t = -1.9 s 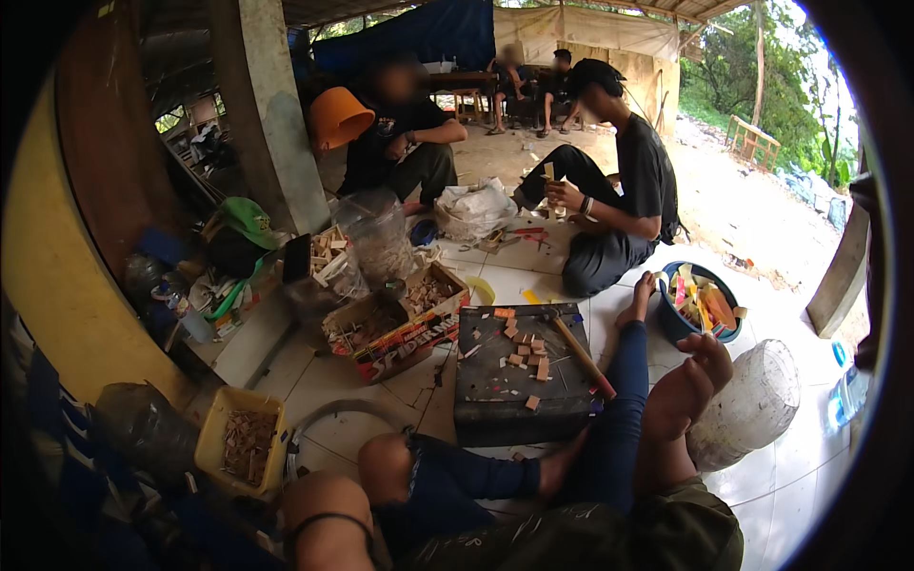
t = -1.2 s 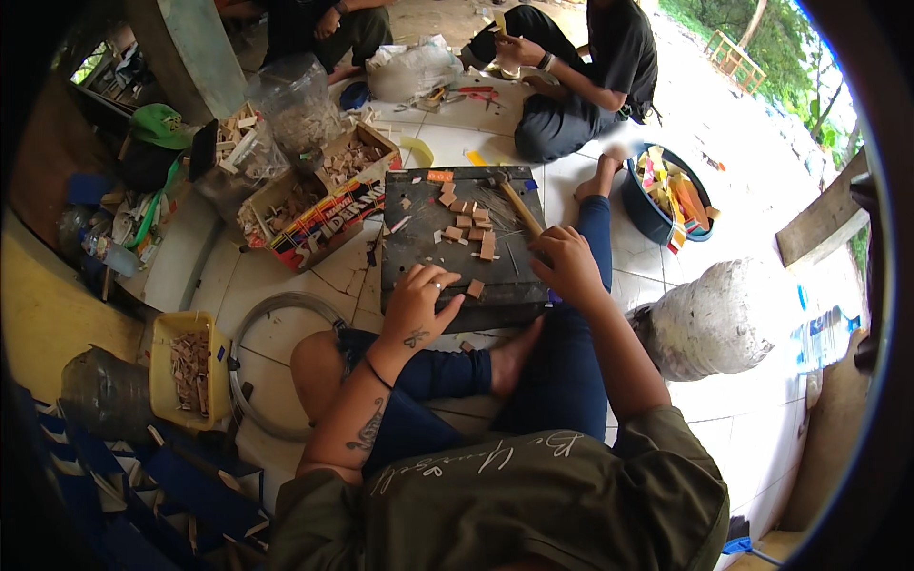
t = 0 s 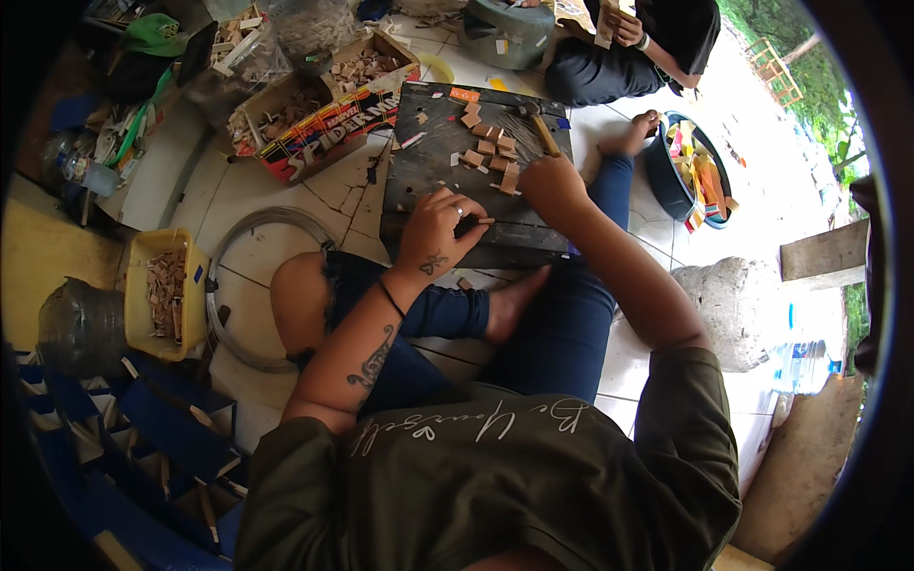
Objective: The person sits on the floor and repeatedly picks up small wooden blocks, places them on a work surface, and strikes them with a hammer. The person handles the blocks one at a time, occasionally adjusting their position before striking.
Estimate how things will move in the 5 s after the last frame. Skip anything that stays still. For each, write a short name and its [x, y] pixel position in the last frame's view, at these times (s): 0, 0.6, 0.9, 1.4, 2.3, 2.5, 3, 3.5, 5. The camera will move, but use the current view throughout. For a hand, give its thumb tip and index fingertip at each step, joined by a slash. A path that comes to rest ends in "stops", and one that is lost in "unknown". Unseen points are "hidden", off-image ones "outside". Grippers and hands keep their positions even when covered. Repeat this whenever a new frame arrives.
wooden-handled hammer: [546, 138] [546, 138] [546, 138] [546, 138] [546, 138] [546, 138] [557, 162] [588, 194] [574, 237]
left hand: [483, 226]/[482, 220] [486, 224]/[493, 215] [495, 231]/[496, 225] [493, 232]/[492, 224] [492, 232]/[491, 225] [492, 231]/[489, 222] [503, 222]/[497, 223] stops
right hand: [534, 195]/[538, 193] [526, 207]/[527, 201] [518, 210]/[525, 202] [511, 216]/[521, 211] [509, 216]/[517, 211] [505, 216]/[513, 209] [550, 189]/[575, 166] [607, 261]/[604, 226] [610, 318]/[603, 269]

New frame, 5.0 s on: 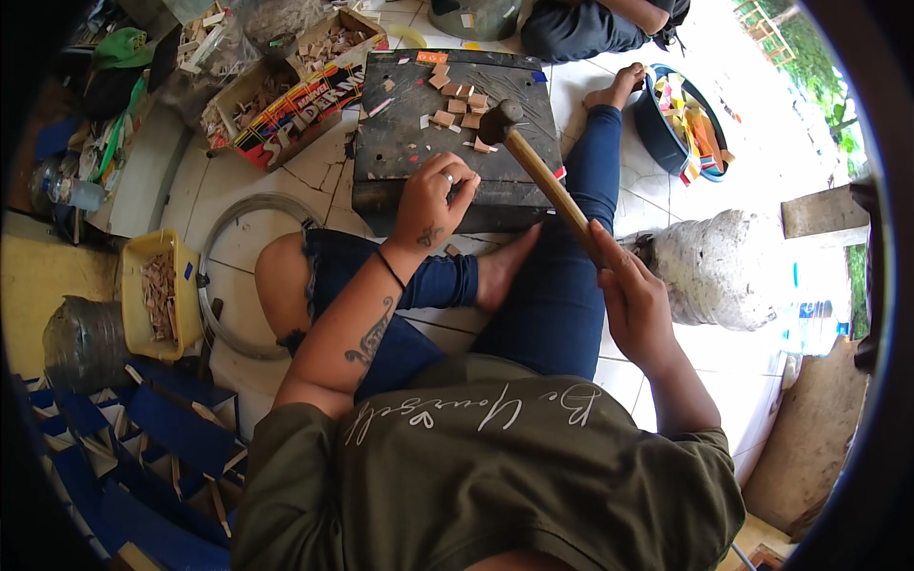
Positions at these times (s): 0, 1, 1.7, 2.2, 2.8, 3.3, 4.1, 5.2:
wooden-handled hammer: [548, 186] [526, 209] [533, 211] [555, 172] [541, 180] [530, 192] [544, 178] [557, 110]
small wooden block: hidden hidden hidden [452, 175] hidden hidden hidden [420, 184]
left hand: [475, 178]/[469, 180] [448, 195]/[445, 189] [448, 198]/[450, 190] [467, 177]/[464, 170] [475, 167]/[469, 168] [475, 167]/[468, 169] [474, 167]/[468, 172] [442, 167]/[438, 172]
right hand: [601, 275]/[588, 221] [564, 272]/[556, 229] [577, 273]/[567, 235] [592, 257]/[590, 216] [595, 270]/[586, 224] [593, 269]/[579, 223] [595, 264]/[586, 216] [571, 149]/[573, 119]

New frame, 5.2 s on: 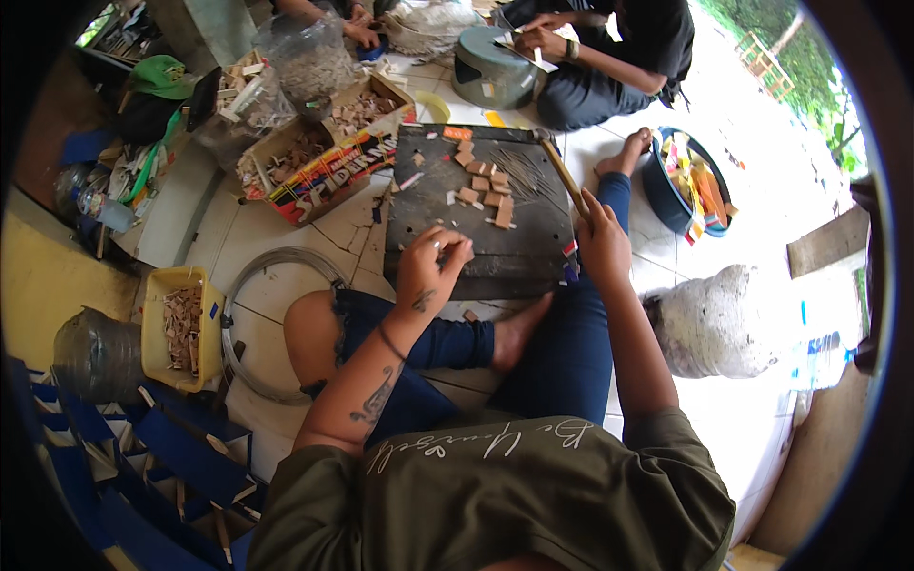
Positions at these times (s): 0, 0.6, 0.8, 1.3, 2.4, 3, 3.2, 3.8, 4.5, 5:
wooden-handled hammer: [570, 188] [550, 186] [550, 186] [550, 186] [550, 186] [550, 186] [550, 186] [550, 186] [556, 184] [559, 233]
small wooden block: [468, 196] [468, 196] [468, 196] [468, 196] [476, 259] [476, 257] [476, 258] [476, 258] hidden hidden
thin metal pin: hidden hidden hidden [526, 155] [498, 255] [496, 253] [495, 252] [495, 252] hidden hidden
left hand: [466, 241]/[462, 245] [170, 328]/[177, 327] [167, 325]/[171, 319] [420, 204]/[423, 184] [491, 265]/[485, 257] [490, 262]/[483, 255] [491, 263]/[483, 256] [491, 263]/[483, 256] [492, 249]/[485, 252] [492, 249]/[481, 252]
right hand: [582, 221]/[584, 193] [533, 181]/[535, 168] [521, 174]/[522, 169] [533, 155]/[537, 154] [505, 245]/[510, 240] [503, 246]/[508, 238] [500, 247]/[505, 239] [498, 248]/[503, 239] [565, 206]/[584, 184] [596, 294]/[588, 258]

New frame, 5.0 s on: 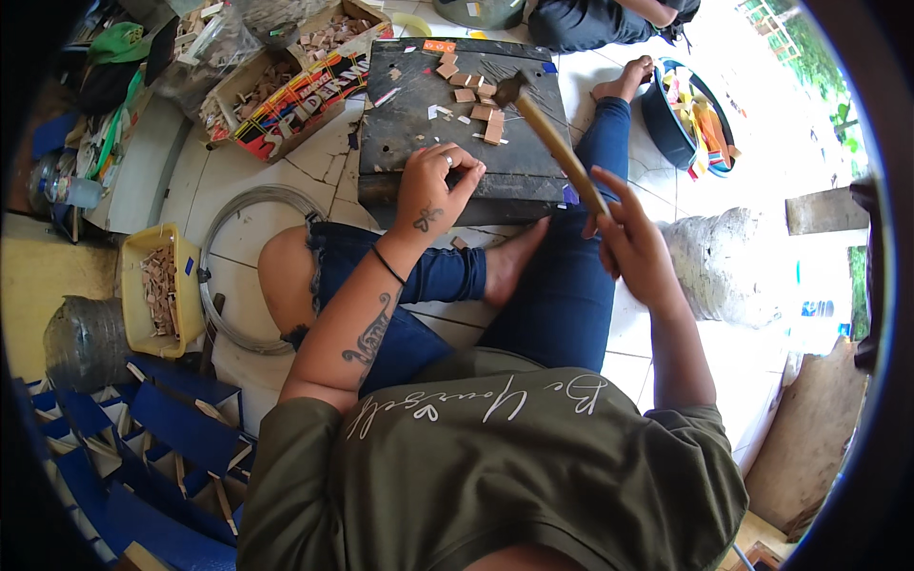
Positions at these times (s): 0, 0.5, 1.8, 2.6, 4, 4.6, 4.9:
wooden-handled hammer: [558, 150] [550, 183] [545, 190] [586, 125] [544, 88] stops
small wooden block: [447, 70] [447, 70] [447, 70] [447, 70] [447, 70] [437, 75] [444, 150]
left hand: [482, 168]/[469, 172] [481, 168]/[471, 174] [480, 168]/[471, 174] [485, 168]/[474, 173] [413, 94]/[405, 64] [447, 77]/[434, 76] [463, 148]/[461, 137]
right hand: [601, 221]/[591, 180] [597, 267]/[588, 215] [597, 267]/[584, 219] [612, 191]/[610, 147] [531, 99]/[537, 98] [530, 138]/[523, 123] [527, 134]/[517, 132]

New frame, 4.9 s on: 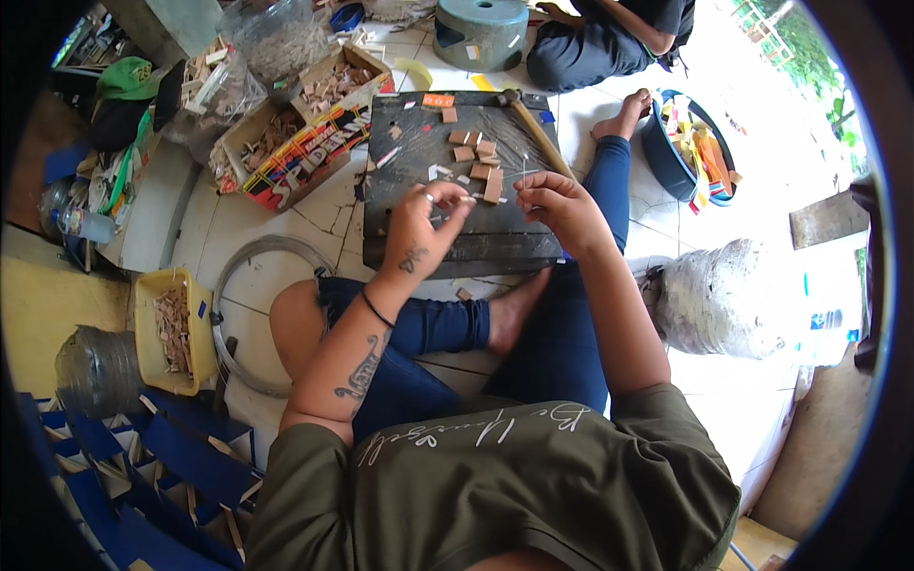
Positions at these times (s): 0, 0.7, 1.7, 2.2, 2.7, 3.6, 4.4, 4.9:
wooden-handled hammer: [544, 144] [544, 144] [544, 144] [544, 144] [544, 144] [550, 212] [540, 264] [542, 264]
small wooden block: [444, 211] [466, 240] [461, 237] [460, 237] [463, 230] hidden hidden hidden
thin metal pin: [518, 181] [497, 224] [482, 231] [481, 228] [477, 221] hidden hidden hidden
left hand: [464, 207]/[461, 196] [480, 240]/[484, 228] [473, 242]/[470, 231] [473, 242]/[470, 233] [479, 234]/[474, 227] [480, 227]/[473, 229] stops
right hand: [525, 190]/[515, 187] [501, 216]/[500, 206] [488, 226]/[493, 219] [486, 224]/[492, 219] [478, 222]/[485, 216] [592, 266]/[582, 230] [588, 325]/[579, 278] [590, 328]/[582, 283]

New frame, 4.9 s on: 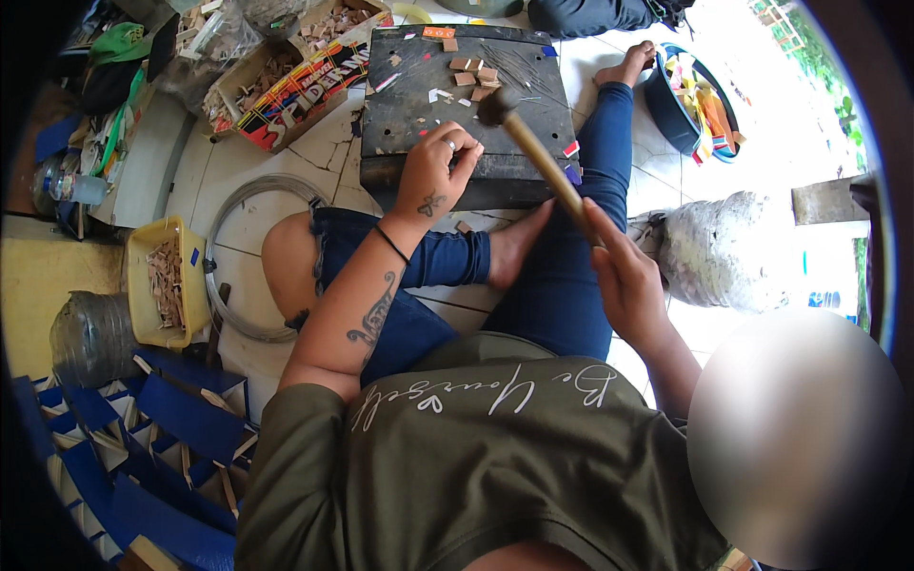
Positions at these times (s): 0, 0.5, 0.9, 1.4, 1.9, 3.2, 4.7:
wooden-handled hammer: [548, 170] [565, 95] [565, 96] [565, 96] [565, 96] [558, 155] [554, 163]
left hand: [478, 148]/[469, 152] [478, 144]/[476, 144] [497, 179]/[493, 178] [485, 181]/[491, 206] [494, 177]/[498, 183] unknown
right hand: [598, 249]/[590, 198] [582, 135]/[583, 104] [501, 161]/[509, 147] [489, 159]/[496, 169] [497, 159]/[504, 158] [607, 250]/[603, 198] [605, 247]/[598, 204]

